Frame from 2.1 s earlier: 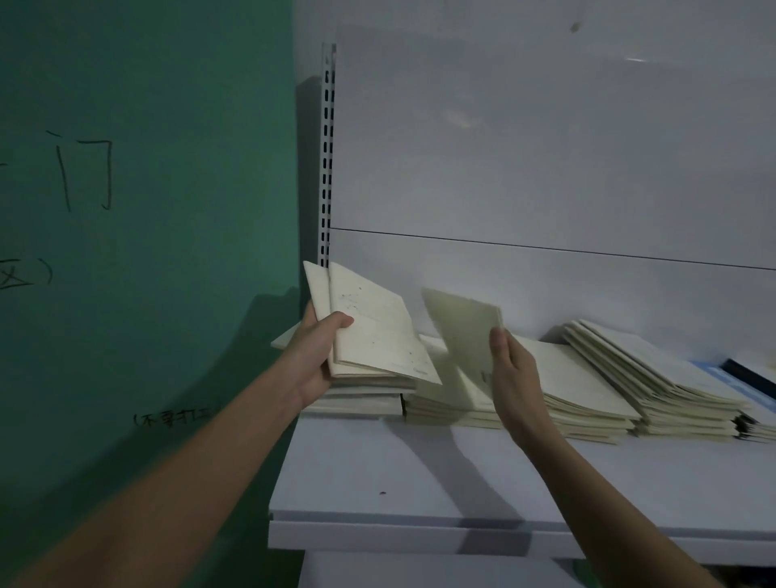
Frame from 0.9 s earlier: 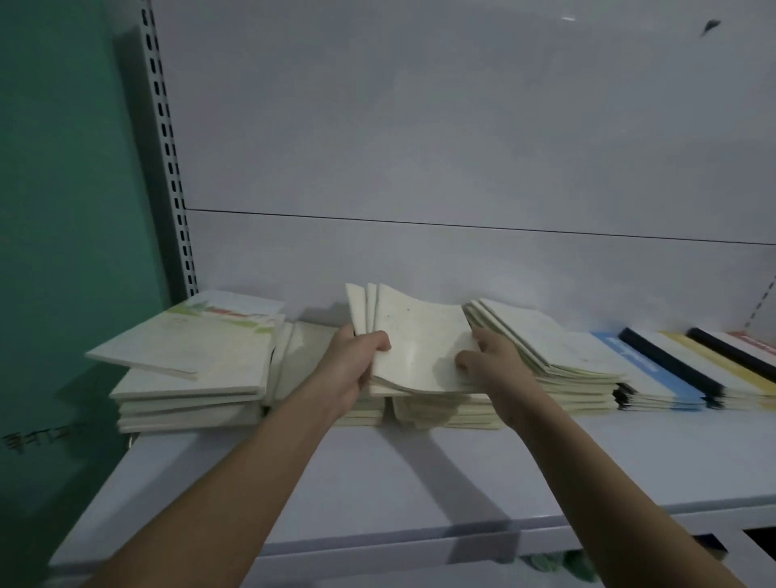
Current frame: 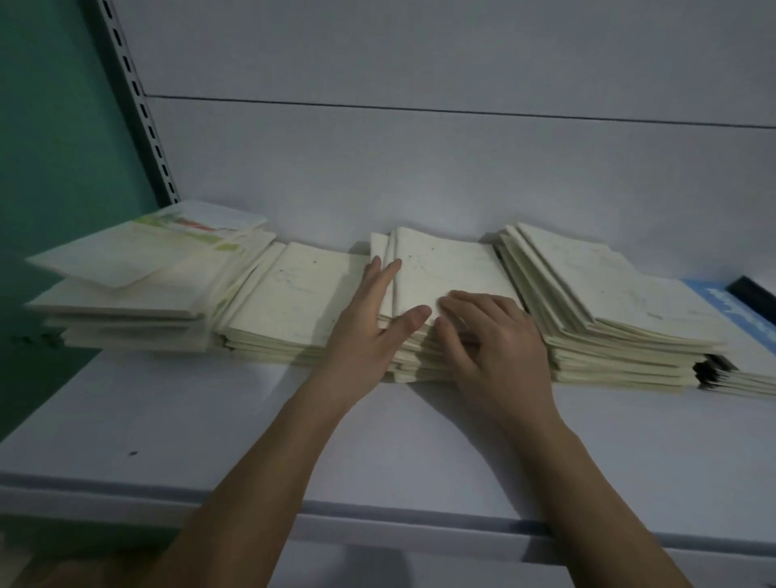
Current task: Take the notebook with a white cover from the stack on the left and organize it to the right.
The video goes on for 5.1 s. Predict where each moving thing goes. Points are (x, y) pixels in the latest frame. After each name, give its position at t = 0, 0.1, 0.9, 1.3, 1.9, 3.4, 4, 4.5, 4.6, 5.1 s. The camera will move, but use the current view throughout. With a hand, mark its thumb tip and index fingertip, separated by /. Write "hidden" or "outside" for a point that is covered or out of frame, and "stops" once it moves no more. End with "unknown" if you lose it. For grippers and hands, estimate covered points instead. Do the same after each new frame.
cream notebook: (303, 293) (303, 293) (303, 293) (311, 290) (192, 226) (160, 237) (129, 203) (92, 190) (90, 187) (134, 177)
cream notebook: hidden hidden hidden hidden hidden (258, 284) (137, 241) (164, 246) (164, 244) (143, 200)
cream notebook: hidden hidden hidden hidden hidden hidden hidden (328, 285) (317, 270) (245, 221)
left hand: (430, 306)/(400, 253) (431, 306)/(411, 258) (163, 250)/(183, 247) (145, 242)/(170, 249) (150, 199)/(195, 228) (85, 226)/(111, 210) (139, 227)/(170, 230) (108, 221)/(138, 221) (109, 220)/(138, 218) (145, 179)/(185, 190)
right hand: (444, 318)/(442, 306) (446, 315)/(444, 304) (214, 331)/(263, 270) (259, 333)/(266, 288) (111, 291)/(63, 213) (268, 284)/(272, 318) (112, 277)/(123, 246) (267, 310)/(277, 322) (293, 270)/(295, 308) (128, 289)/(128, 232)

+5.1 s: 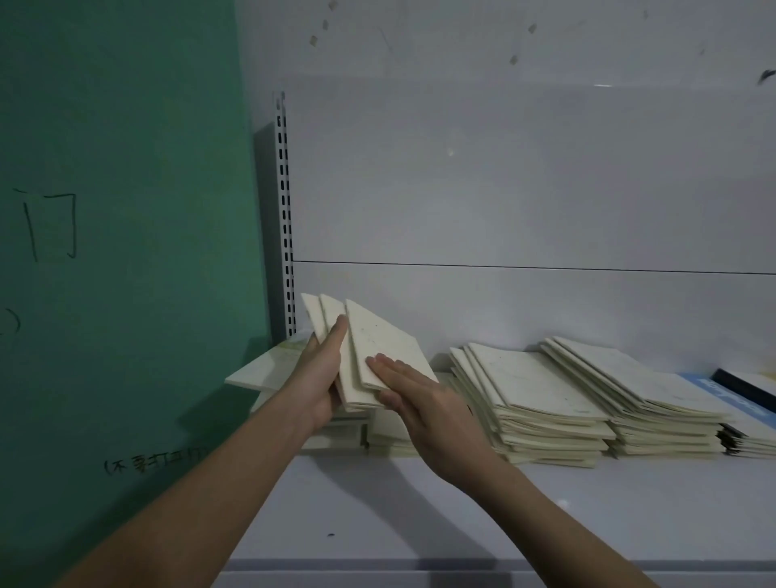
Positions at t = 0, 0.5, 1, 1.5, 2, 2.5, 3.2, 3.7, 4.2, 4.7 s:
cream notebook: (315, 318) (395, 315) (475, 350) hidden hidden hidden hidden hidden hidden hidden
cream notebook: (339, 333) (410, 314) (485, 350) hidden hidden hidden hidden hidden hidden hidden
cream notebook: (386, 344) (454, 349) (516, 375) (531, 373) stops
cream notebook: hidden (433, 407) (433, 407) (433, 407) (433, 407) (429, 367) (324, 349) (315, 351) (332, 352) (272, 322)
cream notebook: hidden hidden hidden hidden hidden (400, 408) (400, 408) (407, 403) (353, 347) (331, 353)
left hand: (351, 321)/(360, 326) (434, 334)/(432, 335) (506, 374)/(490, 369) (460, 358)/(454, 339) (332, 377)/(341, 365) (361, 346)/(372, 355) (307, 355)/(306, 327) (298, 356)/(299, 328) (350, 311)/(353, 327) (309, 347)/(307, 328)
right hand: (380, 390)/(366, 355) (506, 367)/(499, 361) (563, 386)/(558, 390) (519, 361)/(502, 345) (391, 449)/(406, 412) (445, 361)/(432, 381) (397, 408)/(400, 384) (399, 424)/(397, 415) (370, 361)/(361, 337) (401, 414)/(410, 393)

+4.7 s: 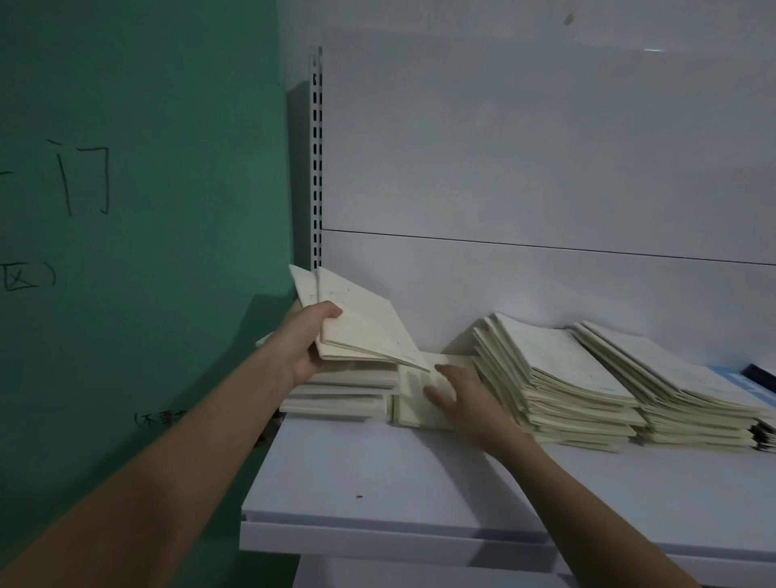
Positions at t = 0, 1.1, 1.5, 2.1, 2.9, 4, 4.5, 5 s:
cream notebook: (306, 289) (344, 284) (358, 279) (492, 312) hidden hidden hidden hidden
cream notebook: (366, 323) (368, 294) (392, 279) (522, 315) hidden hidden hidden hidden
cream notebook: (430, 388) (409, 316) (444, 307) (556, 344) stops
cream notebook: hidden hidden (440, 403) (440, 403) (440, 403) (438, 382) (436, 369) (355, 314)
left hand: (342, 316)/(338, 296) (379, 311)/(377, 292) (407, 303)/(392, 287) (516, 336)/(491, 316) (533, 313)/(516, 322) (400, 412)/(416, 422) (446, 391)/(456, 394) (339, 349)/(328, 300)
right hand: (427, 388)/(436, 368) (405, 350)/(394, 317) (465, 322)/(460, 299) (589, 357)/(581, 341) (583, 362)/(571, 347) (456, 396)/(456, 433) (453, 414)/(441, 387) (412, 431)/(427, 396)

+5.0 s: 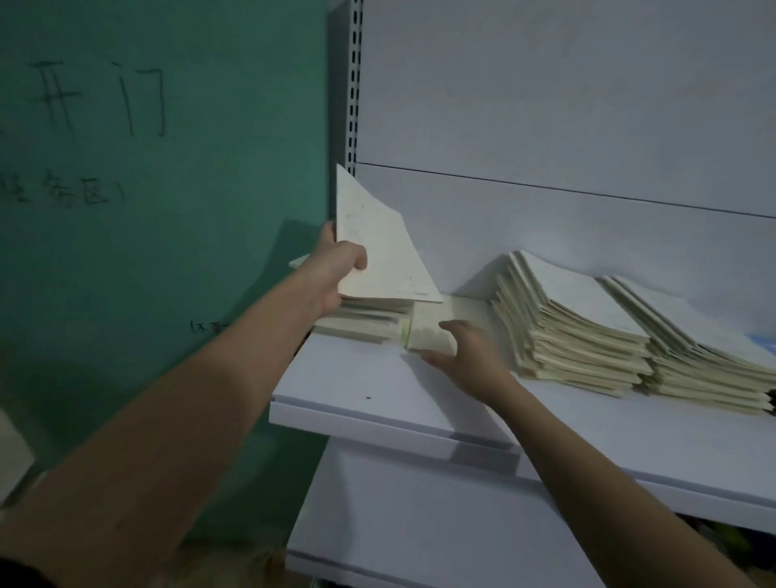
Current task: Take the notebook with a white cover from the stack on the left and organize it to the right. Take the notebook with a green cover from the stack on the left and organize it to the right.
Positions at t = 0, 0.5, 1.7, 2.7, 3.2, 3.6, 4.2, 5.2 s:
cream notebook: (381, 246) (371, 261) (497, 232) hidden hidden hidden hidden hidden
cream notebook: (446, 324) (447, 304) (561, 265) (585, 291) stops
white notebook with red-roof landscape: (347, 262) (347, 262) (347, 262) (347, 262) (351, 282) (330, 242) (283, 251) (249, 237)
white notebook with red-roof landscape: hidden hidden hidden (356, 301) (356, 301) (356, 301) (374, 279) (316, 263)
left hand: (359, 270)/(354, 226) (333, 268)/(345, 229) (540, 254)/(532, 249) (302, 244)/(311, 230) (291, 258)/(306, 262) (300, 210)/(317, 229) (249, 250)/(249, 224) (268, 252)/(266, 238)
right hand: (421, 353)/(440, 326) (451, 305)/(447, 327) (600, 277)/(596, 252) (390, 259)/(387, 262) (296, 302)/(330, 264) (311, 248)/(307, 224) (327, 301)/(347, 265) (327, 247)/(338, 231)

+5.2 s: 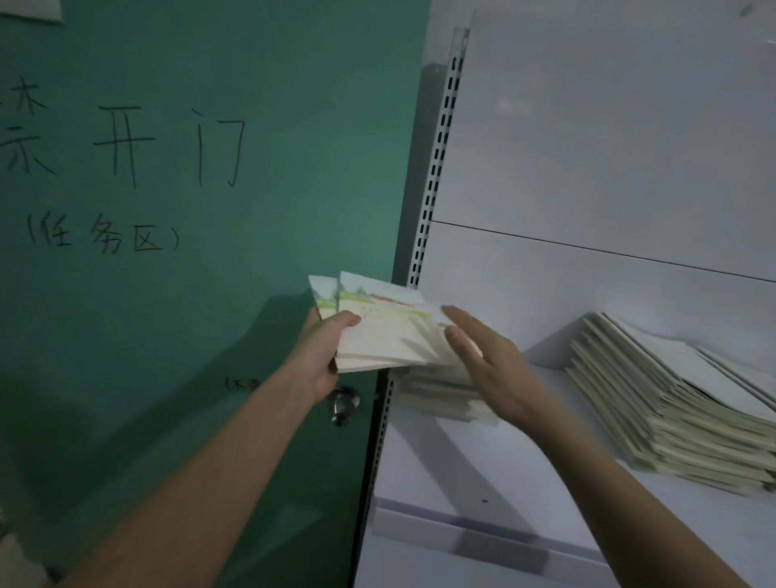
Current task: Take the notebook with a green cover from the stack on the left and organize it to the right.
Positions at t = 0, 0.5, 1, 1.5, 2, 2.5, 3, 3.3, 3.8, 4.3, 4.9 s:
white notebook with red-roof landscape: (324, 297) (320, 283) (356, 283) (436, 280) hidden hidden hidden hidden hidden hidden hidden
white notebook with red-roof landscape: (386, 324) (381, 300) (378, 285) (442, 281) hidden hidden hidden hidden hidden hidden hidden
white notebook with red-roof landscape: hidden (459, 333) (409, 305) (507, 310) (601, 406) (569, 430) (544, 402) (550, 405) (551, 402) (563, 407) (556, 398)
left hand: (360, 321)/(352, 303) (351, 297)/(353, 288) (388, 276)/(397, 290) (482, 312)/(482, 306) (586, 425)/(579, 426) (549, 474)/(541, 429) (518, 432)/(518, 431) (519, 434)/(526, 410) (530, 445)/(525, 414) (537, 455)/(548, 442) (468, 373)/(473, 354)
right hand: (451, 327)/(444, 303) (448, 338)/(444, 332) (417, 318)/(410, 304) (552, 331)/(540, 331) (648, 420)/(644, 402) (595, 477)/(600, 441) (584, 456)/(575, 435) (585, 452)/(580, 434) (591, 458)/(580, 430) (582, 463)/(570, 469) (574, 406)/(557, 386)

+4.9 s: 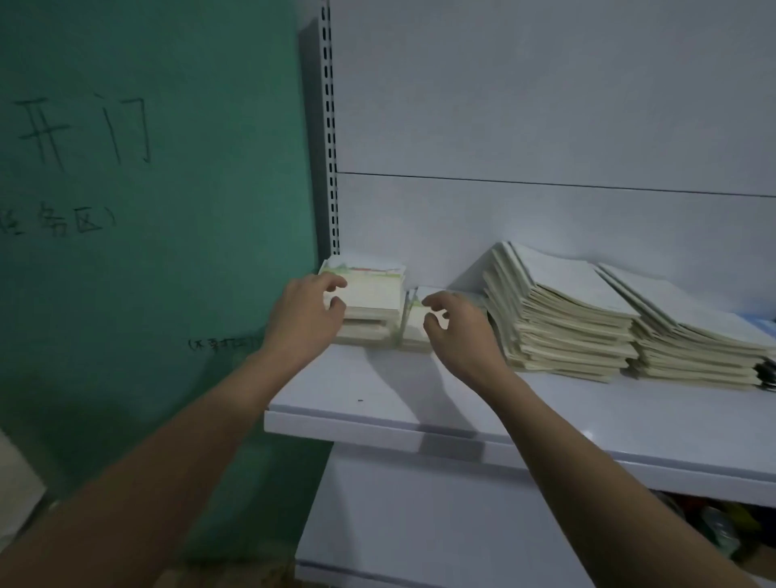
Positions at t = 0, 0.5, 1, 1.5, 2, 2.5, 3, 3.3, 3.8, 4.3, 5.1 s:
white notebook with red-roof landscape: (366, 286) (366, 286) (316, 254) (254, 278) (240, 269) (191, 258) (218, 265) (236, 250) (264, 229) hidden hidden
green and white lake-print notebook: hidden hidden hidden (335, 281) (288, 287) (254, 273) (270, 285) (245, 248) hidden hidden hidden
green and white lake-print notebook: hidden hidden hidden hidden (369, 285) (369, 285) (351, 252) (306, 276) (340, 251) (450, 313) (441, 310)
left hand: (335, 295)/(345, 281) (298, 279)/(306, 277) (290, 233)/(314, 253) (238, 287)/(234, 257) (262, 267)/(269, 269) (231, 274)/(224, 260) (245, 277)/(242, 268) (248, 247)/(261, 255) (292, 245)/(295, 241) (412, 341)/(419, 313) (394, 345)/(410, 329)
right hand: (430, 314)/(423, 301) (305, 314)/(335, 275) (300, 258)/(306, 239) (317, 315)/(335, 283) (265, 309)/(262, 287) (310, 305)/(333, 277) (328, 223)/(330, 270) (226, 290)/(254, 269) (322, 263)/(324, 250) (457, 326)/(468, 313) (467, 355)/(469, 330)

